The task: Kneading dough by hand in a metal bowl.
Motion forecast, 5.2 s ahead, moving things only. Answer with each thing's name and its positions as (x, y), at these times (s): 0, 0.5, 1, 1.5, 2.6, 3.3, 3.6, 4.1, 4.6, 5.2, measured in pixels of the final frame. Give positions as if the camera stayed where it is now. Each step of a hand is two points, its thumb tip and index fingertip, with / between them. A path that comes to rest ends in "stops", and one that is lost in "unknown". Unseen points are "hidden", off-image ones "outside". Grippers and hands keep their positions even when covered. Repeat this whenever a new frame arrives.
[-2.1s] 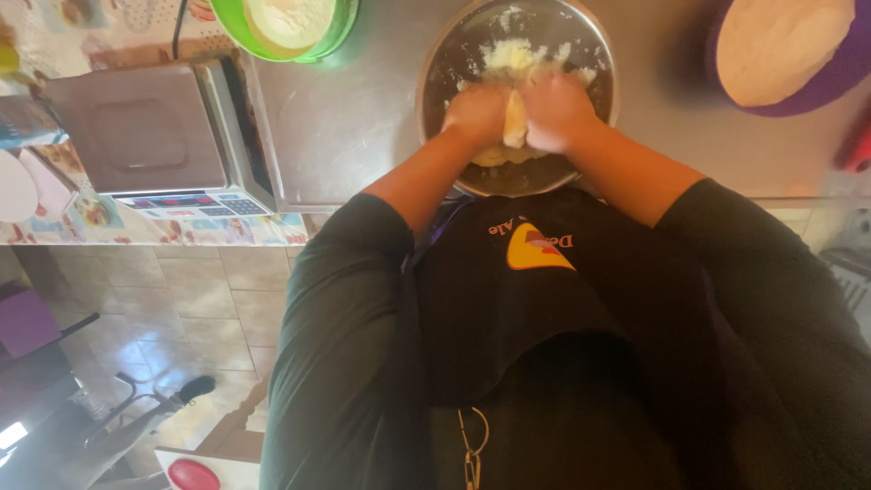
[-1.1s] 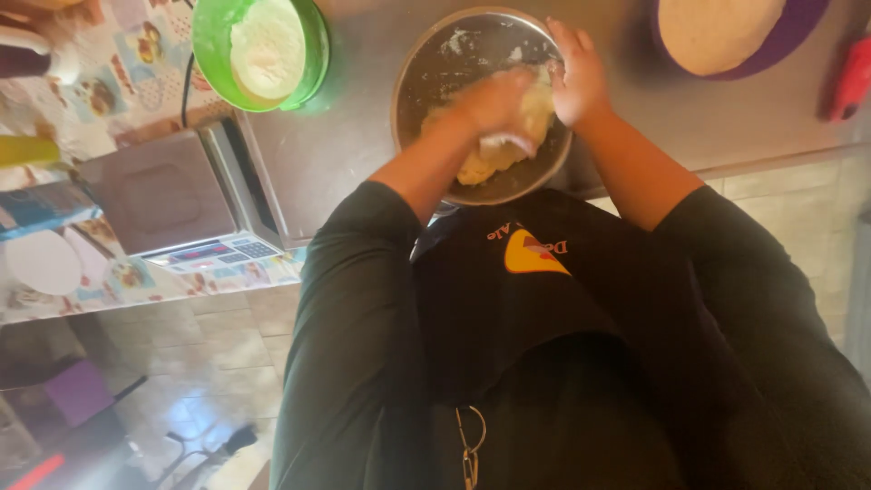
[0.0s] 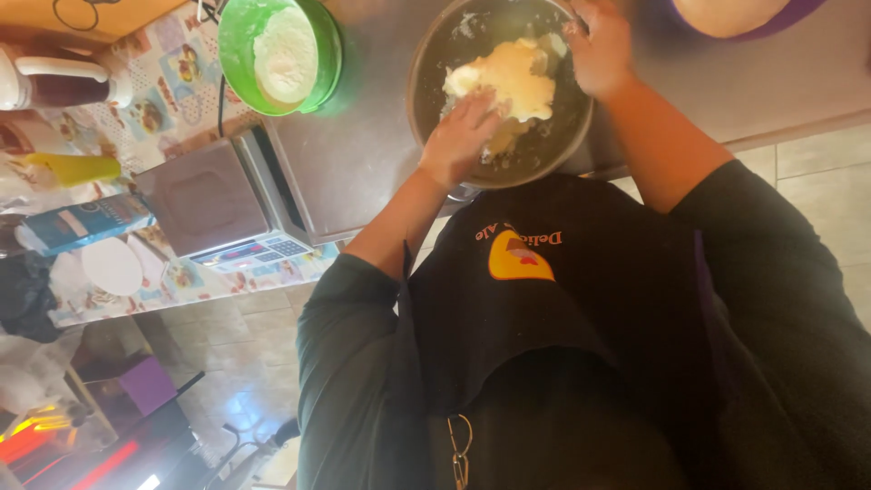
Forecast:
yellow dough: (509, 82) (531, 90) (515, 111) (528, 93) (505, 119) (502, 68) (508, 88) (508, 116) (501, 106) (517, 91)
left hand: (482, 134)/(503, 108) (563, 73)/(552, 68) (521, 142)/(541, 105) (541, 83)/(542, 61) (527, 163)/(545, 118) (537, 99)/(513, 49) (509, 158)/(529, 143) (558, 139)/(550, 125) (555, 77)/(547, 57) (508, 172)/(523, 158)
right hand: (571, 29)/(571, 2) (581, 32)/(575, 14) (586, 31)/outside (588, 40)/(582, 11) (580, 46)/(580, 16) (580, 52)/(572, 10) (585, 43)/(576, 3) (581, 42)/(576, 7) (583, 43)/(579, 11) (585, 34)/(579, 17)

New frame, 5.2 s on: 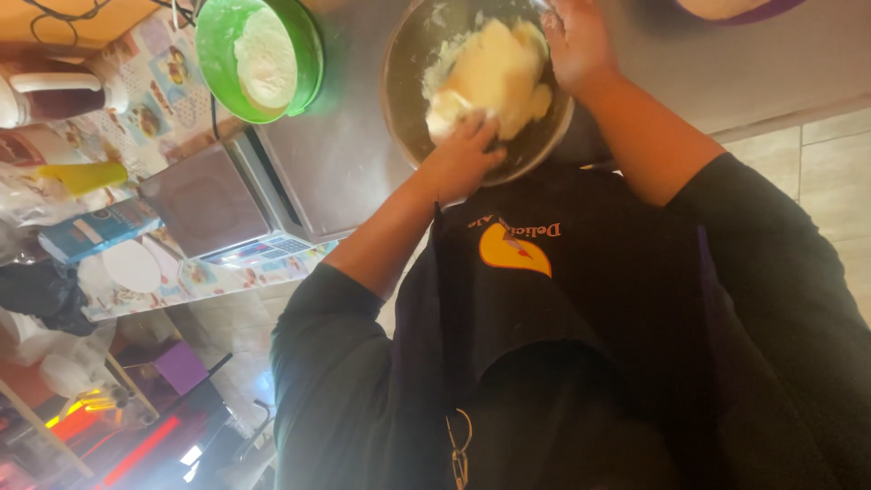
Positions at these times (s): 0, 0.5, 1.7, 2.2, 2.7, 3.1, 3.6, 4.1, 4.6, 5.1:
yellow dough: (490, 82) (505, 117) (496, 81) (514, 94) (497, 106) (509, 86) (524, 91) (506, 121) (512, 90) (521, 52)
metal mixing bowl: (478, 84) (489, 93) (493, 78) (497, 86) (494, 84) (491, 92) (507, 88) (510, 81) (502, 82) (509, 71)
left hand: (486, 166)/(501, 151) (540, 139)/(556, 88) (484, 165)/(490, 157) (530, 81)/(543, 51) (521, 109)/(536, 98) (530, 86)/(530, 50) (492, 157)/(495, 155) (501, 175)/(545, 133) (537, 71)/(534, 52) (497, 152)/(490, 125)
right hand: (551, 21)/(544, 1) (560, 38)/(549, 6) (569, 11)/(568, 3) (568, 23)/outside (562, 31)/outside (565, 26)/outside (581, 24)/outside (575, 28)/outside (571, 24)/outside (585, 0)/outside

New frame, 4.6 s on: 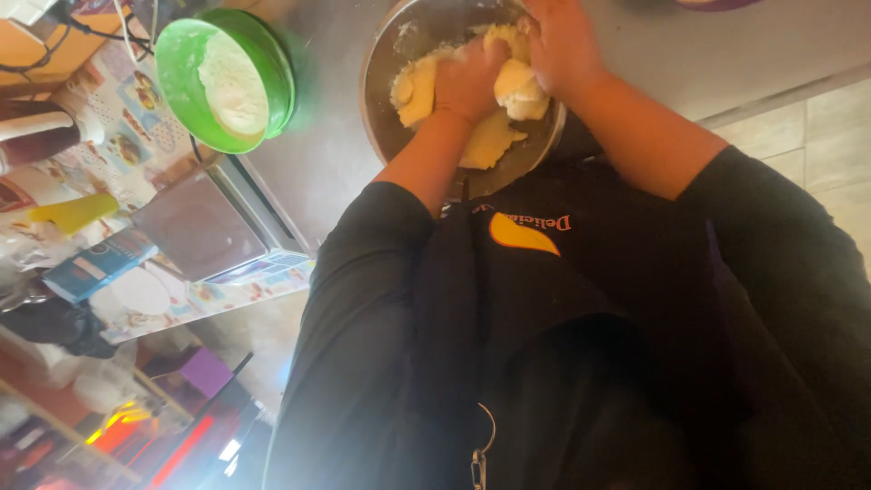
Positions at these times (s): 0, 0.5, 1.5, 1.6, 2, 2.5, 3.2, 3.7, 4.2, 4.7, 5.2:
yellow dough: (479, 93) (481, 56) (473, 111) (472, 104) (486, 78) (496, 105) (486, 119) (492, 106) (496, 101) (494, 134) (500, 99)
metal mixing bowl: (463, 95) (474, 93) (485, 94) (482, 93) (491, 91) (497, 115) (508, 96) (491, 111) (513, 113) (523, 106) (508, 116)
left hand: (503, 69)/(497, 50) (471, 161)/(460, 134) (508, 111)/(509, 98) (510, 89)/(506, 69) (496, 106)/(475, 50) (468, 103)/(464, 67) (503, 144)/(528, 124) (493, 109)/(511, 85) (472, 184)/(487, 166) (508, 170)/(533, 155) (527, 72)/(523, 68)
right hand: (526, 27)/outside outside (529, 32)/outside (532, 29)/outside (556, 8)/(564, 3) (550, 30)/outside (550, 36)/outside (556, 31)/outside (565, 28)/outside (561, 35)/outside (557, 40)/(542, 3)

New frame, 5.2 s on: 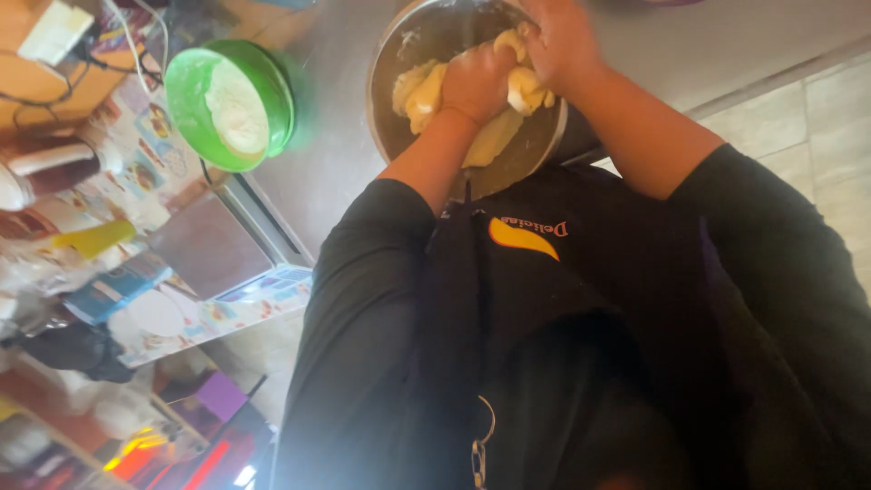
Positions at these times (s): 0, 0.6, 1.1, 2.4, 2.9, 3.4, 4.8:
yellow dough: (482, 93) (461, 98) (459, 111) (479, 119) (504, 86) (461, 97) (471, 88)
metal mixing bowl: (468, 98) (331, 184) stops
left hand: (506, 66)/(502, 63) (448, 124)/(415, 48) (449, 116)/(422, 54) (461, 148)/(464, 125) (485, 83)/(481, 66) (484, 126)/(427, 50) (451, 124)/(451, 40)
right hand: (527, 31)/outside (487, 125)/(464, 40) (466, 128)/(471, 67) (473, 122)/(477, 69) (503, 105)/(511, 60) (497, 132)/(453, 32) (525, 107)/(486, 56)

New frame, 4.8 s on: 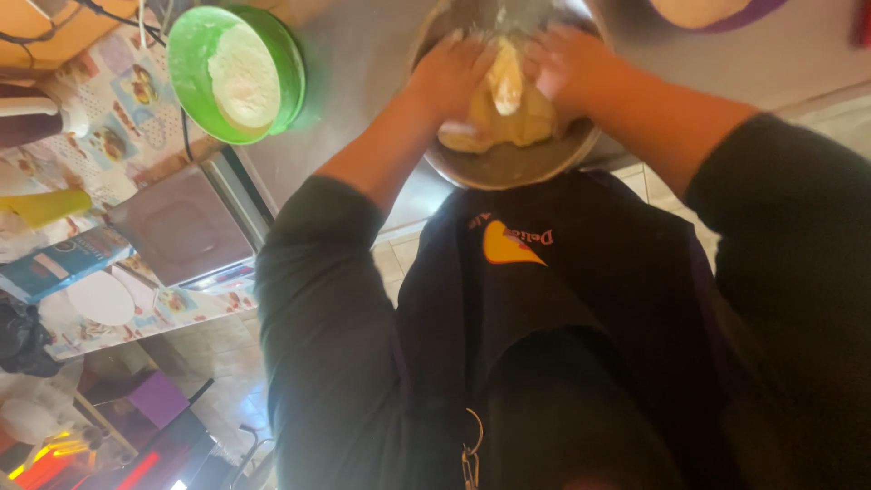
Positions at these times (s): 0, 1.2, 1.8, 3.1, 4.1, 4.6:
yellow dough: (505, 95) (501, 73) (504, 92) (485, 89) (493, 97) (496, 97)
left hand: (479, 128)/(494, 47) (481, 149)/(469, 85) (503, 127)/(485, 53) (472, 74)/(465, 65) (491, 139)/(469, 101) (487, 116)/(480, 85)
right hand: (553, 121)/(527, 67) (559, 124)/(536, 80) (501, 121)/(501, 54) (498, 73)/(494, 47) (517, 111)/(519, 87) (519, 109)/(507, 89)

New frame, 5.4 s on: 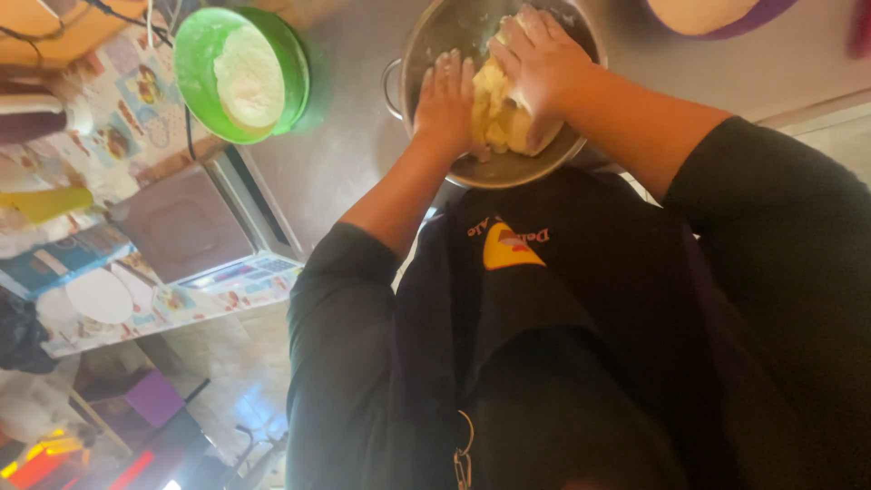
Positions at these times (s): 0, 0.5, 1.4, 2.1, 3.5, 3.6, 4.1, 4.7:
yellow dough: (499, 98) (495, 96) (494, 87) (491, 80) (501, 96) (500, 96) (497, 104) (500, 109)
left hand: (483, 157)/(463, 59) (479, 106)/(471, 97) (503, 137)/(474, 90) (489, 133)/(463, 67) (486, 72)/(485, 70) (480, 83)/(485, 74) (471, 165)/(491, 76) (482, 90)/(490, 67)
right hand: (536, 146)/(490, 36) (514, 75)/(528, 71) (520, 118)/(521, 82) (525, 137)/(511, 61) (531, 102)/(537, 89) (535, 127)/(535, 92) (524, 146)/(507, 53) (520, 95)/(516, 82)

